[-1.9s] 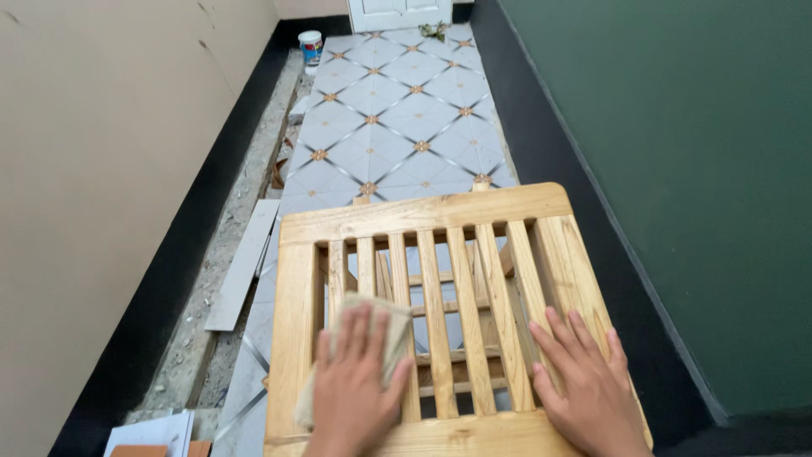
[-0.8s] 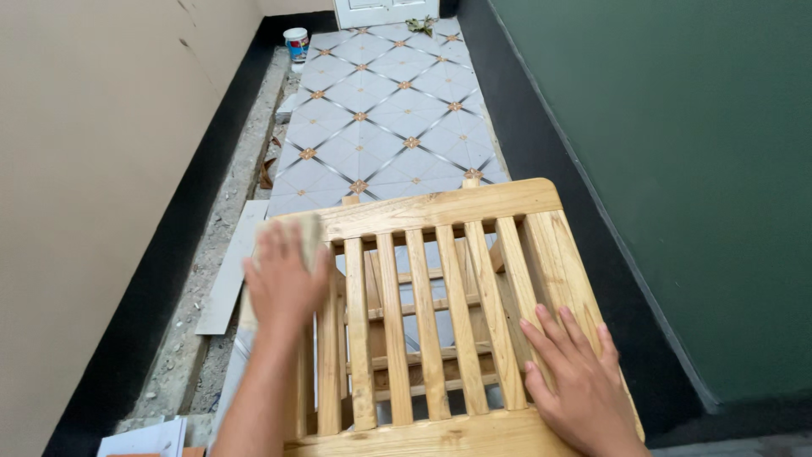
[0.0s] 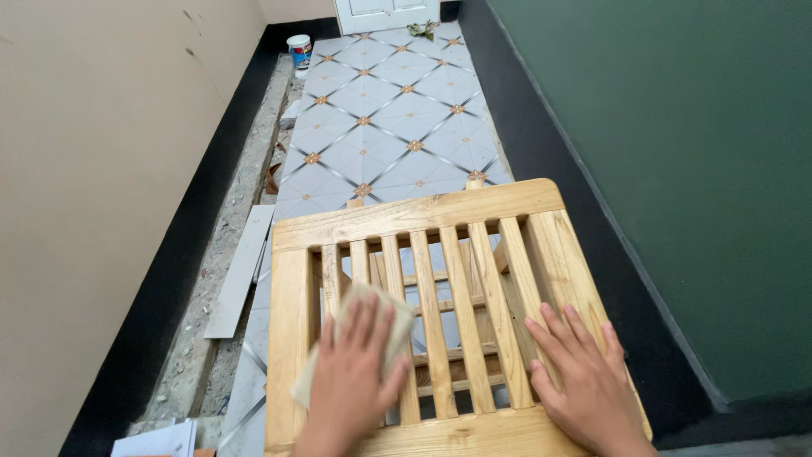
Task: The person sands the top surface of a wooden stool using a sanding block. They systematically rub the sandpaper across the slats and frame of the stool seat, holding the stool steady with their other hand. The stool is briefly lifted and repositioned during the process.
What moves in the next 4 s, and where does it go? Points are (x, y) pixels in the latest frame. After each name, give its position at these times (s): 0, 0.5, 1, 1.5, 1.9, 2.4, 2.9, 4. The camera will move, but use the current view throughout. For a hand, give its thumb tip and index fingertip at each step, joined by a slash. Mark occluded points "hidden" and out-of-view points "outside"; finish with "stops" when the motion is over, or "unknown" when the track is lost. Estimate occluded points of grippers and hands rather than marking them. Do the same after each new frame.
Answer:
beige folded sanding pad: (358, 343) (361, 421) (384, 426) (428, 416) (421, 405) (472, 404) (457, 394) (431, 391)
left hand: (404, 355)/(383, 303) (392, 442)/(358, 388) outside/(389, 402) (463, 450)/(431, 389) (461, 429)/(428, 370) (506, 427)/(491, 366) (452, 452)/(452, 446) (348, 397)/(331, 358)
right hand: (538, 365)/(532, 319) (539, 367)/(535, 320) (538, 366)/(533, 321) (537, 367)/(533, 322) (537, 365)/(534, 321) (540, 363)/(536, 325) (505, 407)/(492, 371) (415, 442)/(415, 384)

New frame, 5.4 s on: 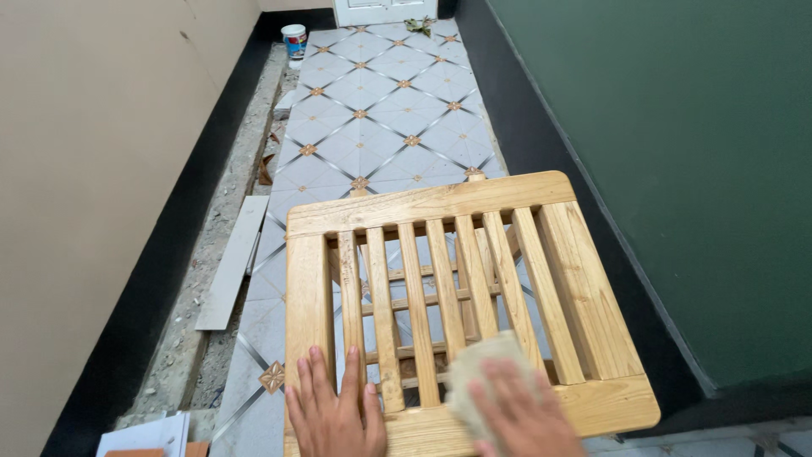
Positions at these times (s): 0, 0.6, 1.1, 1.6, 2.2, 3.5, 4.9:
beige folded sanding pad: (495, 383) (453, 388) (466, 355) (498, 337) (489, 329) (486, 384) (488, 327)
right hand: (478, 441)/(478, 380) (440, 439)/(434, 390) (455, 399)/(458, 344) (476, 377)/(482, 323) (468, 364)/(473, 311) (475, 430)/(473, 372) (472, 368)/(473, 314)

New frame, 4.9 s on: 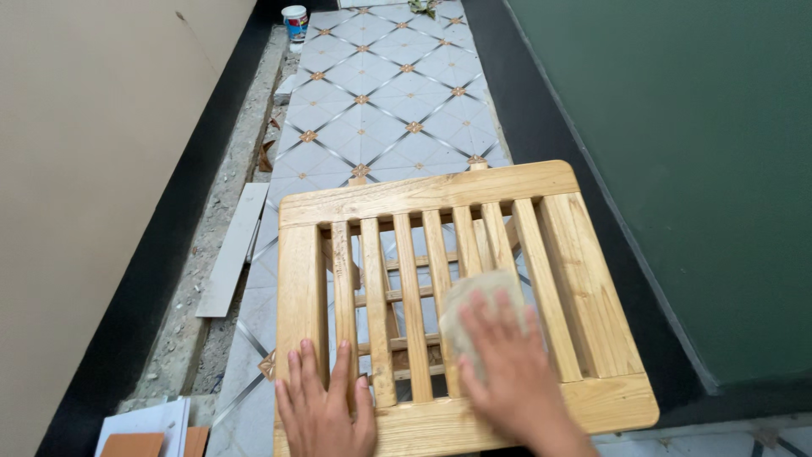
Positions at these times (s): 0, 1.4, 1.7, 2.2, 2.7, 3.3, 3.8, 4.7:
slatted wooden stool: (447, 300) (436, 302) (441, 301) (430, 300) (417, 277) (414, 289) (400, 272) (338, 271)
beige folded sanding pad: (485, 320) (571, 286) (540, 361) (578, 300) (512, 242) (547, 210) (545, 255) (419, 270)
left hand: (360, 384)/(341, 344) (359, 385)/(340, 348) (362, 384)/(342, 347) (344, 366)/(325, 326) (352, 315)/(327, 293) (551, 442)/(521, 361) (421, 397)/(419, 361) (369, 378)/(356, 340)
right hand: (468, 361)/(470, 307) (546, 313)/(553, 265) (524, 410)/(518, 354) (554, 334)/(557, 281) (487, 275)/(485, 226) (520, 217)/(529, 185) (515, 288)/(518, 236) (406, 308)/(392, 268)

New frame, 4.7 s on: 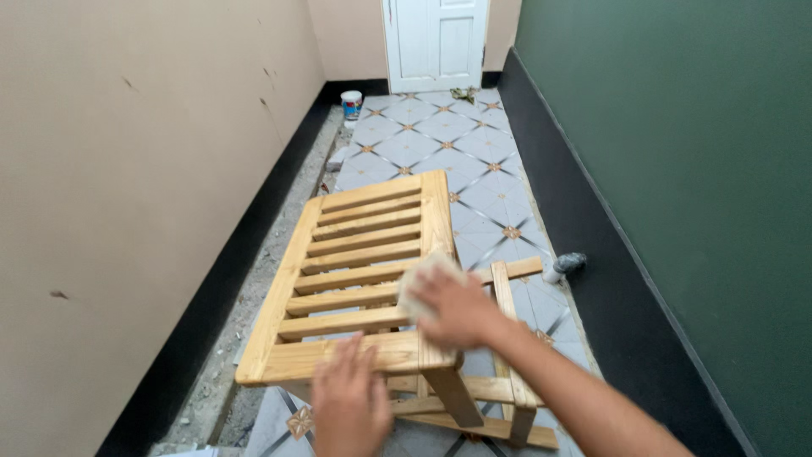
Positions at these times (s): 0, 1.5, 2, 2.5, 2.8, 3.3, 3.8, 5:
slatted wooden stool: (362, 282) (376, 247) (395, 237) (433, 273) (458, 294) (448, 281) (445, 311) (451, 311)
beige folded sanding pad: (431, 287) (526, 337) (570, 353) (637, 379) (699, 403) (595, 360) (569, 404) (579, 421)
wooden support frame with crossbars: (488, 362) (438, 360) (438, 361) (436, 426) (437, 325) stops
left hand: (379, 382)/(371, 345) (303, 331)/(313, 308) (336, 268)/(327, 279) (330, 302)/(341, 287) (341, 297)/(308, 294) (336, 341)/(288, 317) (349, 365)/(319, 371) (345, 362)/(310, 366)
right hand: (417, 318)/(408, 285) (525, 343)/(527, 330) (537, 393)/(549, 374) outside (713, 366)/(684, 353) (607, 334)/(607, 332) (584, 380)/(582, 385) (596, 397)/(593, 399)

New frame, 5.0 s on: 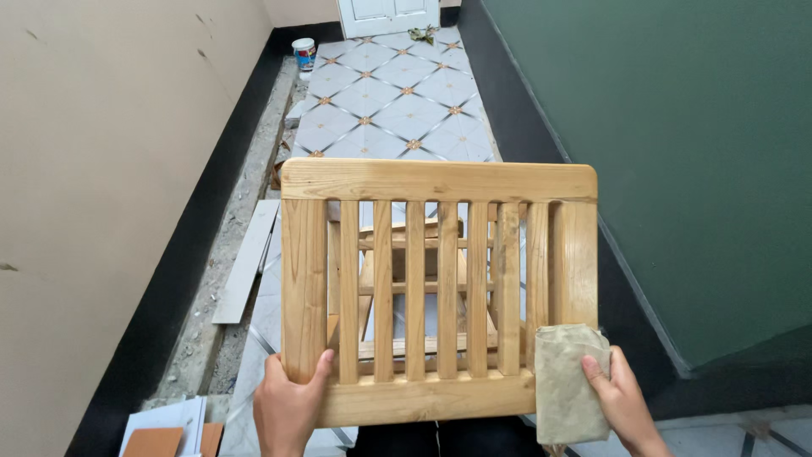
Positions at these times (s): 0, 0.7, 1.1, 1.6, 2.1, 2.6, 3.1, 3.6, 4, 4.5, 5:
beige folded sanding pad: (571, 383) (571, 367) (565, 358) (581, 372) (570, 366) (578, 375) (573, 376) (574, 375) (571, 374) (623, 316) (506, 231)
left hand: (329, 354)/(291, 361) (332, 352)/(303, 361) (335, 350)/(303, 354) (313, 354)/(306, 358) (304, 352)/(309, 367) (300, 364)/(304, 374) (291, 370)/(298, 371) (293, 376)/(305, 374) (293, 378)/(305, 378) (281, 313)/(263, 301) (333, 291)/(287, 287)
right hand: (588, 360)/(584, 360) (583, 342)/(584, 345) (580, 334)/(578, 334) (598, 350)/(593, 346) (586, 340)/(584, 343) (590, 347)/(590, 351) (589, 348)/(586, 350) (591, 347)/(582, 347) (588, 347)/(579, 345) (649, 315)/(651, 310) (482, 260)/(488, 215)

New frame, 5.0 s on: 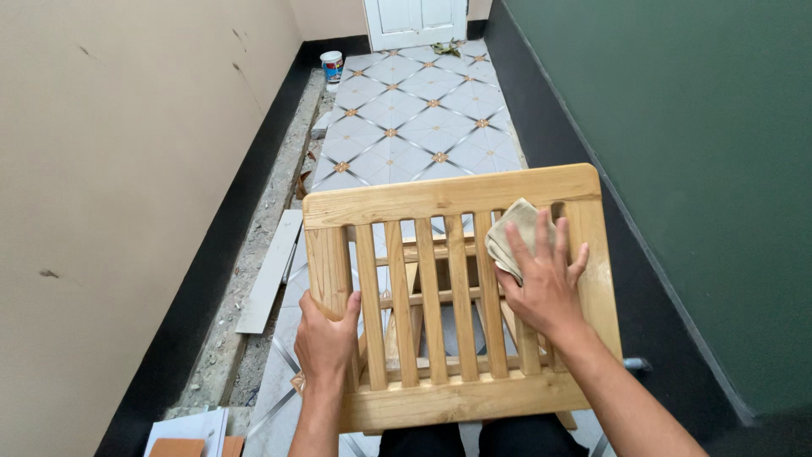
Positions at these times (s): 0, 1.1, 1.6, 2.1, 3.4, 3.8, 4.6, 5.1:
beige folded sanding pad: (525, 241) (512, 203) (505, 212) (499, 211) (530, 319) (545, 360) (586, 351) (556, 299)
left hand: (357, 295)/(314, 291) (352, 298)/(313, 293) (347, 300)/(295, 278) (383, 330)/(367, 288) (381, 338)/(367, 290) stops
right hand: (502, 270)/(508, 225) (457, 217)/(465, 170) (453, 230)/(463, 181) (456, 231)/(466, 184) (492, 344)/(488, 299) (510, 387)/(508, 340) (542, 365)/(560, 322) (509, 318)/(520, 272)

